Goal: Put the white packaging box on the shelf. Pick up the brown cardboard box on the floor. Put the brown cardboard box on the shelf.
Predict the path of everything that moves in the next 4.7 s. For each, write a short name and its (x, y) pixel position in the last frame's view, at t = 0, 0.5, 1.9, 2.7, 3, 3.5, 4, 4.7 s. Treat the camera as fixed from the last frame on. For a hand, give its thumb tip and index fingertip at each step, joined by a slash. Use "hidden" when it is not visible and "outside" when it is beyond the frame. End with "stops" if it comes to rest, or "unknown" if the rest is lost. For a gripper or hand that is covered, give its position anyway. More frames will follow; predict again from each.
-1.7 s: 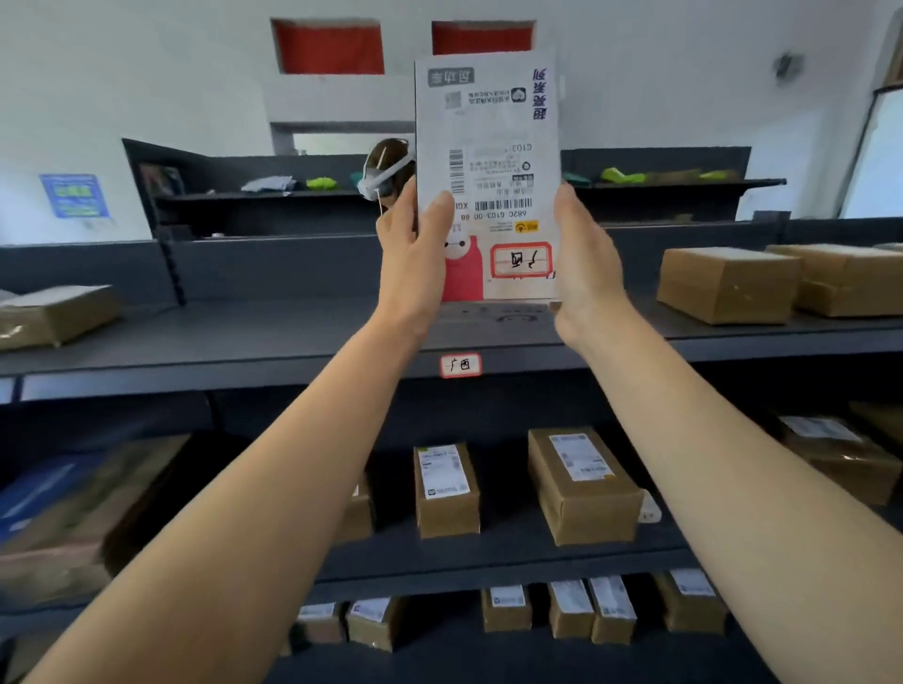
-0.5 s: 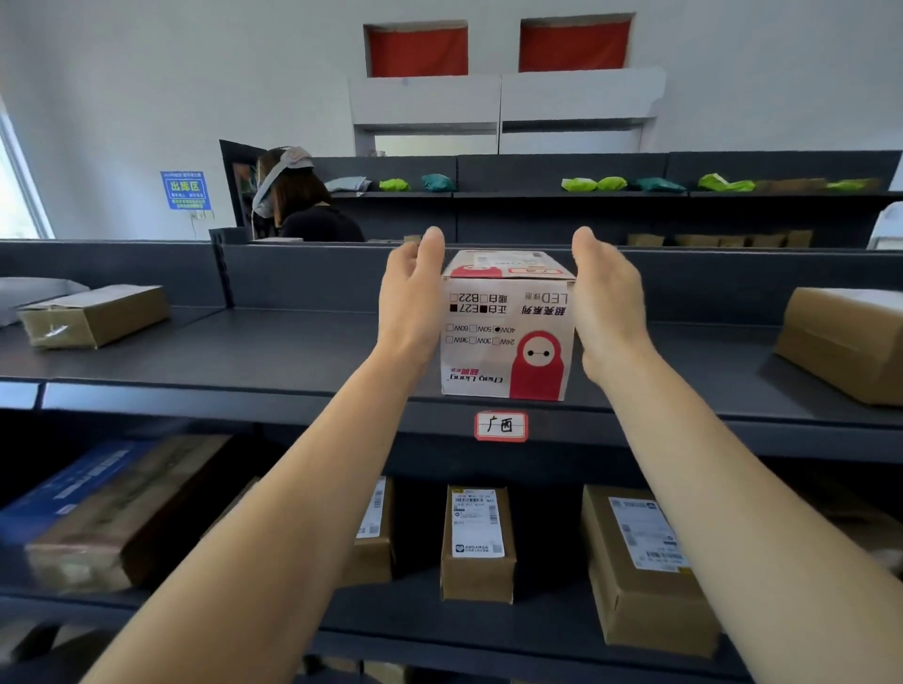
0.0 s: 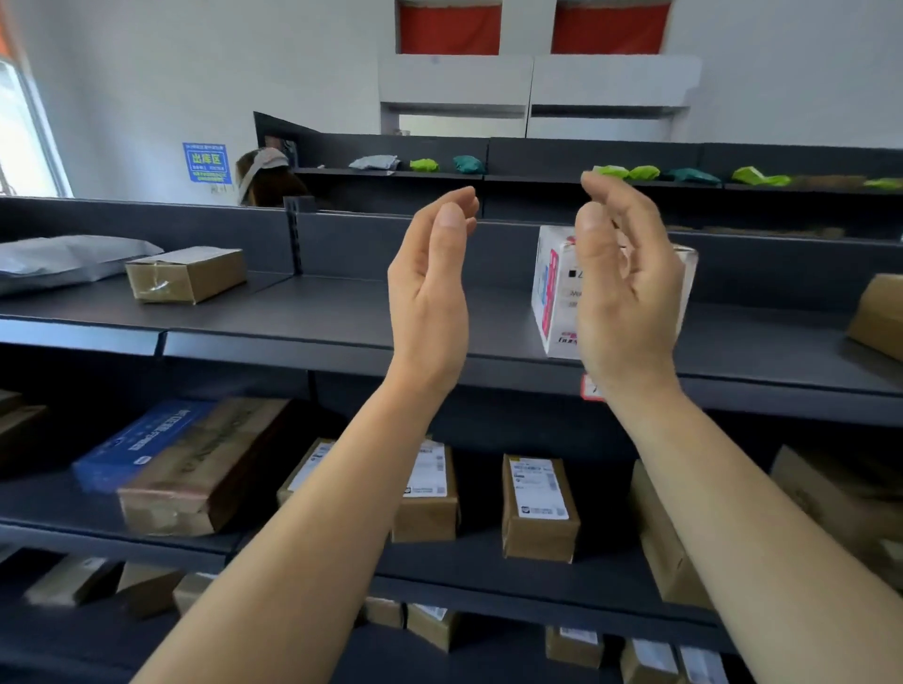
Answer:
left hand: (446, 210)/(476, 193) (247, 412)/(310, 398) outside outside outside outside outside outside
right hand: (588, 214)/(583, 186) (340, 464)/(399, 417) outside outside outside outside outside outside

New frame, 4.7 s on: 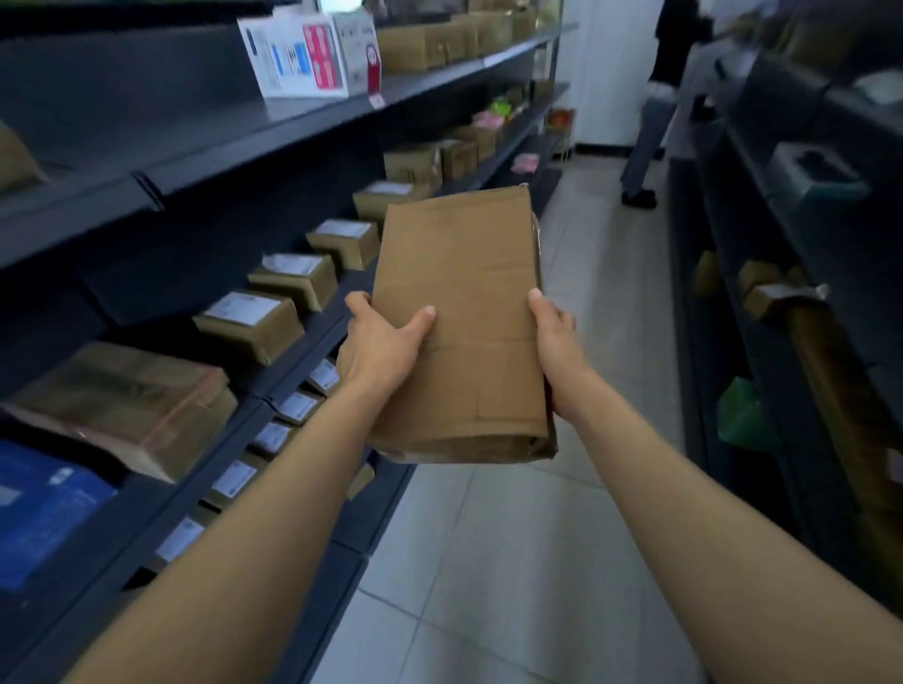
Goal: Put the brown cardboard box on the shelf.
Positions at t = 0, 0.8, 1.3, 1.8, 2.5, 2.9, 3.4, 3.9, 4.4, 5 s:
brown cardboard box: (463, 327) (398, 290) (394, 318) (426, 301) (457, 308) (482, 356) (466, 394) (449, 334) (452, 266) (472, 187)
left hand: (428, 301)/(370, 295) (398, 241)/(331, 249) (396, 221)/(387, 261) (380, 255)/(389, 264) (481, 252)/(395, 214) (467, 235)/(386, 231) (400, 256)/(402, 334) (360, 321)/(387, 329) (366, 253)/(360, 251) (372, 190)/(363, 181)
right hand: (530, 285)/(527, 311) (454, 212)/(473, 256) (442, 254)/(430, 278) (462, 238)/(434, 266) (488, 234)/(462, 291) (482, 306)/(477, 350) (504, 331)/(509, 351) (499, 270)/(490, 294) (521, 270)/(517, 258) (552, 228)/(553, 202)

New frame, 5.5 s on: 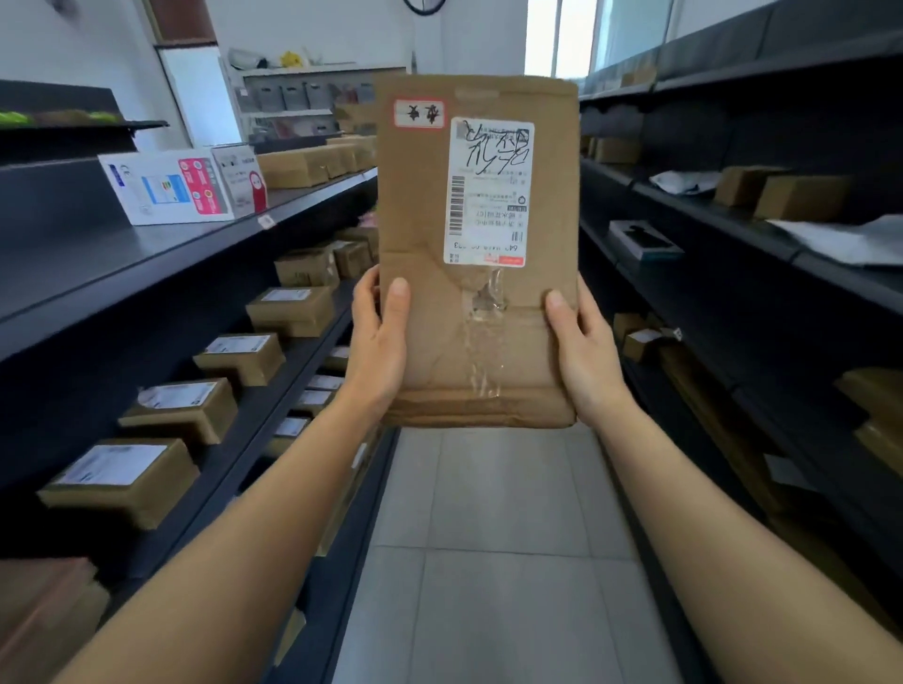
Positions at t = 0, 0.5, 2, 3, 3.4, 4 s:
brown cardboard box: (478, 252) (558, 205) (481, 158) (585, 235) (637, 266) (705, 290)
left hand: (395, 276)/(380, 259) (498, 228)/(481, 218) (446, 173)/(437, 166) (561, 228)/(566, 230) (618, 252)/(612, 259) (703, 262)/(700, 275)
right hand: (549, 292)/(559, 263) (608, 240)/(615, 219) (509, 181)/(514, 166) (595, 239)/(619, 241) (652, 264)/(675, 276) (726, 280)/(746, 304)

